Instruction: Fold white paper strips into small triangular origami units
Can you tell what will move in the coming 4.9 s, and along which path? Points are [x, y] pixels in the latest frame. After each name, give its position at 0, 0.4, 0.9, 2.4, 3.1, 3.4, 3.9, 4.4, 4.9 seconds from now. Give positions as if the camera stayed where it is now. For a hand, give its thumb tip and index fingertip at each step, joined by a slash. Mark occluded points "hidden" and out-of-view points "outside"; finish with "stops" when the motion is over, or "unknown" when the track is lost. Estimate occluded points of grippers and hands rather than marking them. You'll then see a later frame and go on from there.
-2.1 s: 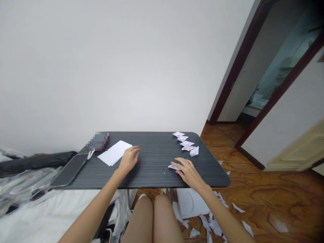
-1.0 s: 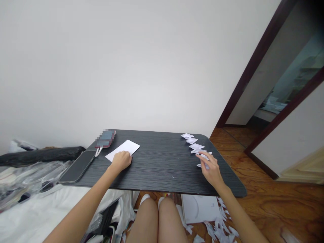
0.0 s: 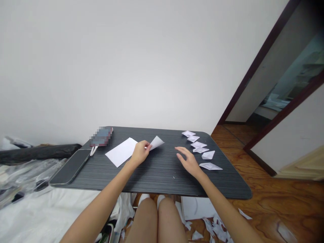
white origami paper piece: [154, 143] [163, 140] [163, 136] [168, 133] [165, 136] [162, 136] [127, 144] [167, 135] [168, 140]
left hand: [150, 145]/[150, 147] [159, 135]/[157, 137] [159, 136]/[156, 141] [156, 133]/[163, 138] [160, 136]/[157, 132] [156, 135]/[157, 138] [140, 148]/[134, 151] [161, 136]/[156, 125] [156, 133]/[161, 134]
right hand: [177, 155]/[174, 149] [168, 138]/[168, 136] [169, 138]/[170, 140] [173, 135]/[174, 136] [172, 136]/[172, 137] [170, 137]/[170, 137] [170, 135]/[168, 136] [173, 136]/[170, 136] [173, 138]/[170, 136]

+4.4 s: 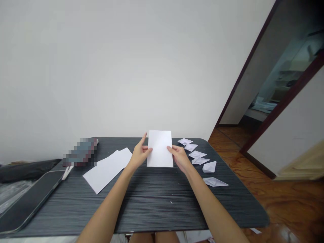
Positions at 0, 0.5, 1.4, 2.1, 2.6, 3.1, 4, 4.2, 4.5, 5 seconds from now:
white origami paper piece: [160, 148] [162, 157] [159, 164] [160, 164] [160, 164] [160, 163] [157, 162] [160, 157] [161, 155] [160, 157]
left hand: [154, 149]/[147, 135] [148, 145]/[154, 146] [156, 155]/[157, 147] [156, 152]/[156, 153] [155, 151]/[155, 155] [152, 151]/[152, 155] [149, 149]/[149, 153] [155, 152]/[154, 157] [156, 153]/[156, 155] [151, 154]/[154, 154]
right hand: [168, 147]/[164, 147] [169, 151]/[165, 147] [163, 154]/[164, 152] [164, 152]/[167, 152] [164, 152]/[165, 150] [165, 150]/[162, 154] [165, 156]/[161, 159] [165, 153]/[163, 155] [166, 151]/[163, 152] [170, 151]/[169, 153]

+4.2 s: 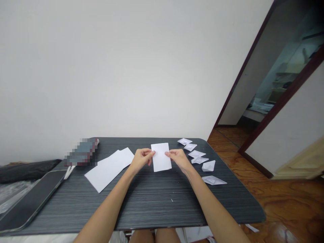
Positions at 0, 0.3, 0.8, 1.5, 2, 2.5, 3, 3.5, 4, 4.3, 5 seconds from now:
white origami paper piece: [161, 157] [162, 154] [161, 156] [158, 159] [154, 164] [155, 164] [161, 162] [155, 166] [160, 162] [159, 160] [161, 158]
left hand: [155, 151]/[155, 157] [156, 153]/[157, 155] [152, 153]/[154, 153] [158, 155]/[160, 155] [157, 155]/[158, 158] [158, 153]/[157, 160] [160, 161]/[159, 161] [157, 155]/[155, 163] stops
right hand: [165, 153]/[163, 155] [166, 151]/[163, 151] [171, 150]/[169, 152] [163, 157]/[160, 155] [160, 162]/[155, 159] [160, 161]/[156, 159] [164, 156]/[162, 157] [158, 160]/[156, 161] [162, 155]/[160, 156] [162, 155]/[158, 149] [160, 155]/[157, 153]

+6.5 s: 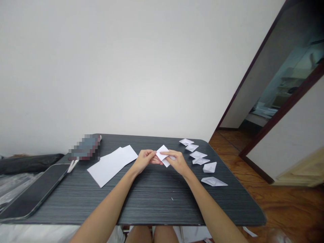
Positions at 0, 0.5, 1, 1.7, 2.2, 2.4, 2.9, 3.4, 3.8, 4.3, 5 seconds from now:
white origami paper piece: [163, 155] [163, 156] [165, 159] [163, 154] [165, 148] [165, 150] [165, 151] [165, 152] [163, 153] [158, 152] [160, 156]
left hand: [158, 152]/[160, 157] [159, 153]/[160, 158] [161, 156]/[161, 161] [159, 152]/[161, 153] [160, 154]/[162, 155] [161, 155]/[163, 154] [161, 154]/[161, 152] [162, 156]/[161, 148] [160, 156]/[160, 149] [155, 149]/[157, 149] [159, 152]/[159, 152]
right hand: [165, 157]/[160, 154] [165, 158]/[160, 157] [164, 158]/[164, 143] [167, 155]/[163, 154] [165, 153]/[164, 153] [165, 152]/[164, 155] [166, 153]/[168, 153] [164, 154]/[166, 146] [165, 157]/[163, 146] [164, 155]/[159, 149] [160, 156]/[162, 151]

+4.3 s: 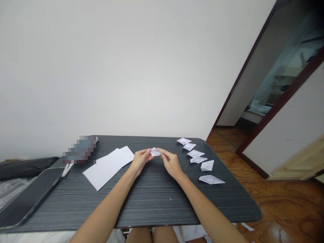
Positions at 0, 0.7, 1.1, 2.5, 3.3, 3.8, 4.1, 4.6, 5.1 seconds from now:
white origami paper piece: [155, 152] [157, 156] [157, 156] [158, 160] [164, 165] [163, 165] [160, 163] stops
left hand: [152, 149]/[155, 149] [156, 152]/[156, 152] [159, 156]/[159, 148] [156, 154]/[155, 152] [161, 171]/[161, 168] [161, 170]/[162, 166] [159, 166]/[158, 167] [153, 161]/[157, 160] [154, 166]/[158, 167]
right hand: [162, 155]/[156, 149] [158, 157]/[159, 151] [161, 156]/[156, 147] [160, 155]/[162, 157] [163, 172]/[159, 164] [162, 169]/[159, 165] [162, 166]/[159, 166] [164, 162]/[163, 160] [165, 167]/[158, 165]

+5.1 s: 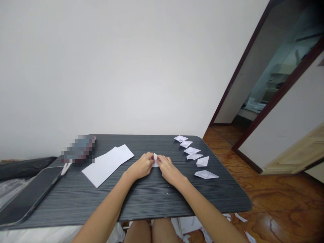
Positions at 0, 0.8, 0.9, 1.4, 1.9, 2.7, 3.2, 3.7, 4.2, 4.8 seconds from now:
white origami paper piece: [155, 161] [155, 159] [156, 159] [155, 157] [155, 158] [155, 158] [155, 156] [155, 155] [156, 158] [154, 151]
left hand: [151, 163]/[156, 165] [153, 159]/[152, 155] [152, 160]/[152, 156] [152, 156]/[153, 158] [150, 159]/[152, 157] [152, 160]/[153, 161] [151, 158]/[151, 159] [151, 161]/[157, 162] [148, 161]/[149, 163] [144, 150]/[144, 148]
right hand: [162, 164]/[155, 163] [155, 161]/[159, 155] [156, 161]/[159, 154] [160, 156]/[158, 158] [160, 158]/[156, 154] [159, 160]/[158, 161] [158, 158]/[158, 158] [160, 159]/[155, 160] [165, 159]/[164, 161] [158, 153]/[158, 153]

